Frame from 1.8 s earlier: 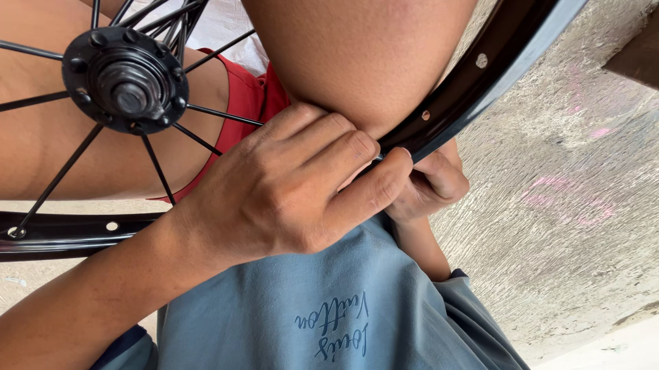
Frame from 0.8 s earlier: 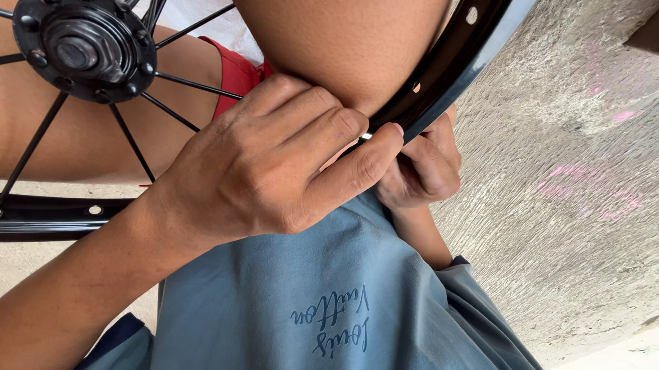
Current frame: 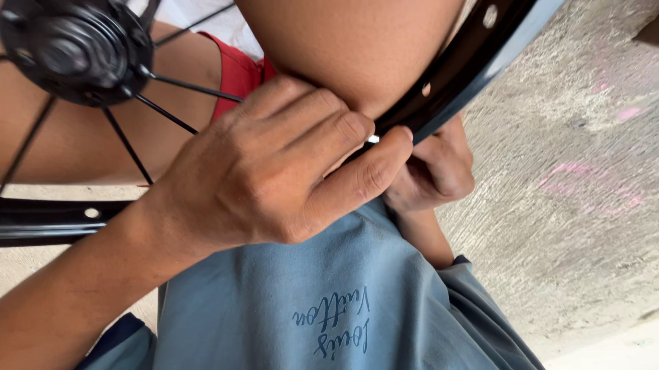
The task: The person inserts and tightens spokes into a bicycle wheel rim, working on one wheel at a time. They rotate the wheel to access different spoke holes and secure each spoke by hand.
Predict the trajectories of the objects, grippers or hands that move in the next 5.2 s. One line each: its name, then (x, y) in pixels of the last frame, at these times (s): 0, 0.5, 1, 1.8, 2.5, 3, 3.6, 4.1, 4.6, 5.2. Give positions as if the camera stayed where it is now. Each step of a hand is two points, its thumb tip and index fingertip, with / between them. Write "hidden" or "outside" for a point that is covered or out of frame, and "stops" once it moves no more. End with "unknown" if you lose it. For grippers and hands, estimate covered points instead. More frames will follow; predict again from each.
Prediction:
black partly spoked bicycle wheel: (76, 46) (84, 53) (81, 54) (77, 51) outside outside outside outside outside outside
left hand: (378, 146)/(403, 127) (382, 149)/(405, 127) (382, 149)/(404, 128) (368, 146)/(401, 130) (450, 61)/outside outside outside outside (485, 26)/(486, 21) (560, 18)/(545, 17)
right hand: (374, 131)/(395, 128) (378, 140)/(402, 130) (372, 134)/(396, 133) (376, 130)/(393, 125) outside unknown

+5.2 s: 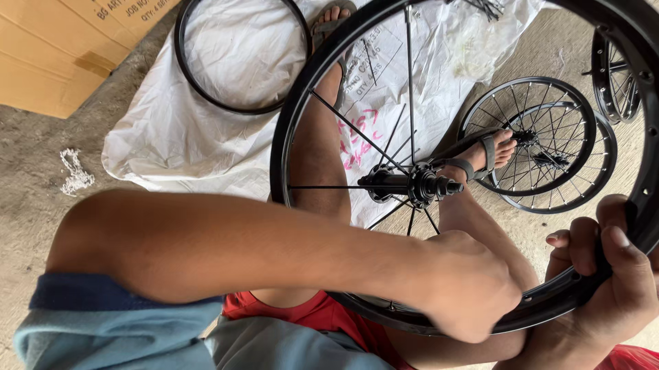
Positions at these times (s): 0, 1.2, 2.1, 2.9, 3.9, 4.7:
black partly spoked bicycle wheel: (414, 185) (409, 192) (401, 194) (343, 185) (382, 195) (358, 186)
left hand: (474, 311)/(465, 305) (463, 319)/(458, 318) (458, 331)/(457, 327) (412, 331)/(409, 318) (276, 119)/(264, 85) (329, 200)/(343, 176)
right hand: (614, 239)/(632, 209) (603, 241)/(624, 218) (604, 250)/(621, 222) (569, 247)/(606, 198) (546, 283)/(543, 277) (564, 270)/(578, 250)

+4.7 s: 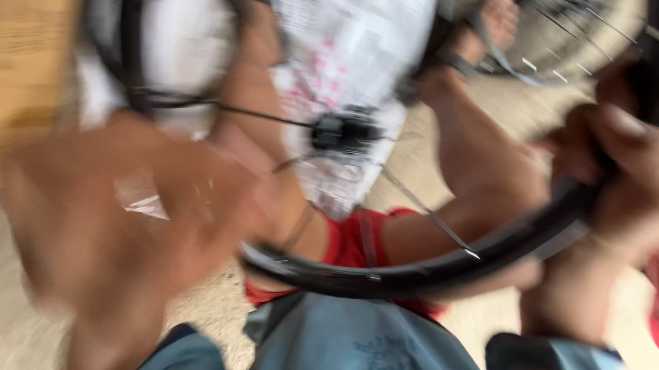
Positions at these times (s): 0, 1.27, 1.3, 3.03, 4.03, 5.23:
black partly spoked bicycle wheel: (345, 132) (380, 128) (382, 128) (381, 122) (307, 127) (369, 122)
left hand: (282, 179)/(278, 151) (199, 211)/(182, 194) (212, 216)/(195, 197) (304, 302)/(294, 283) (420, 263)/(410, 254) (474, 230)/(464, 225)
right hand: (608, 144)/(624, 114) (580, 165)/(584, 147) (581, 165)/(585, 146) (614, 161)/(602, 162) (584, 102)/(602, 48) (592, 94)/(595, 53)

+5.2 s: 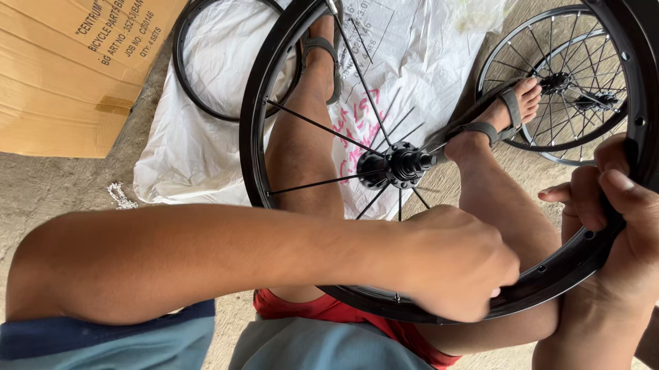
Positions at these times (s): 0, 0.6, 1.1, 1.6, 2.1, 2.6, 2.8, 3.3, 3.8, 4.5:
black partly spoked bicycle wheel: (397, 166) (392, 163) (362, 158) (362, 164) (362, 166) (368, 162) (373, 169) (391, 192) (404, 193) (374, 191)
left hand: (483, 288)/(473, 282) (486, 298)/(487, 290) (439, 299)/(435, 292) (457, 318)/(448, 297) (428, 297)/(423, 294) (394, 179)/(383, 144) (402, 189)/(386, 165) (412, 215)/(397, 196) (432, 211)/(412, 189) (395, 210)/(379, 191)
right hand: (609, 179)/(613, 144) (625, 184)/(646, 139) (591, 184)/(625, 126) (602, 187)/(638, 121) (597, 188)/(630, 120) (588, 186)/(604, 123) (582, 228)/(591, 162) (564, 193)/(564, 172) (433, 222)/(439, 203) (438, 225)/(426, 206)

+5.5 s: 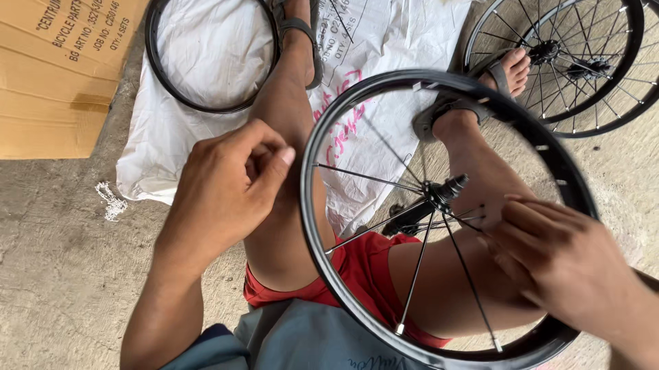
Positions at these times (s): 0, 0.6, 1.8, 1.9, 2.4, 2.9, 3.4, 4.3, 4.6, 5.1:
black partly spoked bicycle wheel: (432, 200) (429, 188) (393, 206) (393, 209) (386, 211) (388, 208) (391, 206) (405, 200) (391, 200) (374, 209)
left hand: (291, 149)/(280, 150) (305, 173)/(288, 148) (275, 161)/(251, 146) (280, 161)/(250, 133) (317, 100)/(319, 62) (314, 96)/(312, 61) (259, 178)/(237, 153) (279, 253)/(260, 256) (224, 279)/(207, 258) (399, 290)/(426, 262)
right hand: (494, 258)/(497, 238) (503, 252)/(502, 231) (445, 270)/(443, 254) (446, 275)/(444, 254) (440, 276)/(440, 261) (440, 268)/(443, 254) (450, 270)/(452, 255) (467, 265)/(463, 252) (455, 275)/(448, 251) (437, 304)/(438, 280)

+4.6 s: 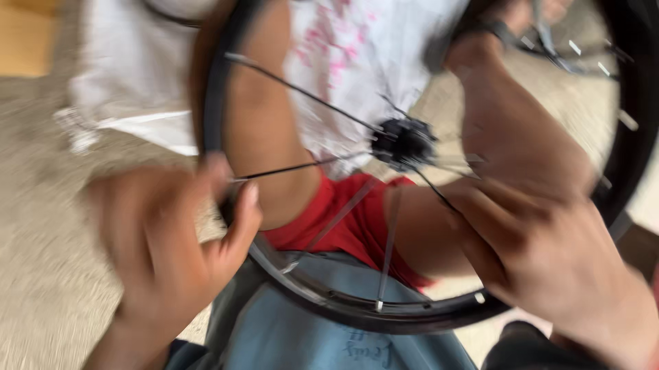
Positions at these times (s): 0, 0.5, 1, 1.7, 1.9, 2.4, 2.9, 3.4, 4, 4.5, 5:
black partly spoked bicycle wheel: (402, 144) (387, 156) (378, 175) (345, 184) (342, 188) (343, 172) (360, 149) (405, 120) (424, 122) (431, 128) hidden
left hand: (231, 216)/(214, 199) (404, 235)/(434, 213) (421, 253)/(430, 242) (373, 284)/(369, 276) (383, 296)/(378, 288) (425, 320)/(404, 283) (435, 297)/(420, 245) (468, 259)/(445, 216) (475, 260)/(454, 224) (476, 270)/(452, 240) (431, 282)/(422, 233)
right hand: (454, 220)/(452, 198) (432, 243)/(437, 223) (441, 265)/(451, 242) (550, 300)/(577, 259) (559, 295)/(591, 252) (566, 281)/(598, 233) (576, 221)/(615, 183) (614, 147)/(640, 118) (129, 115)/(146, 68) (112, 147)/(239, 134) (267, 184)/(321, 151)

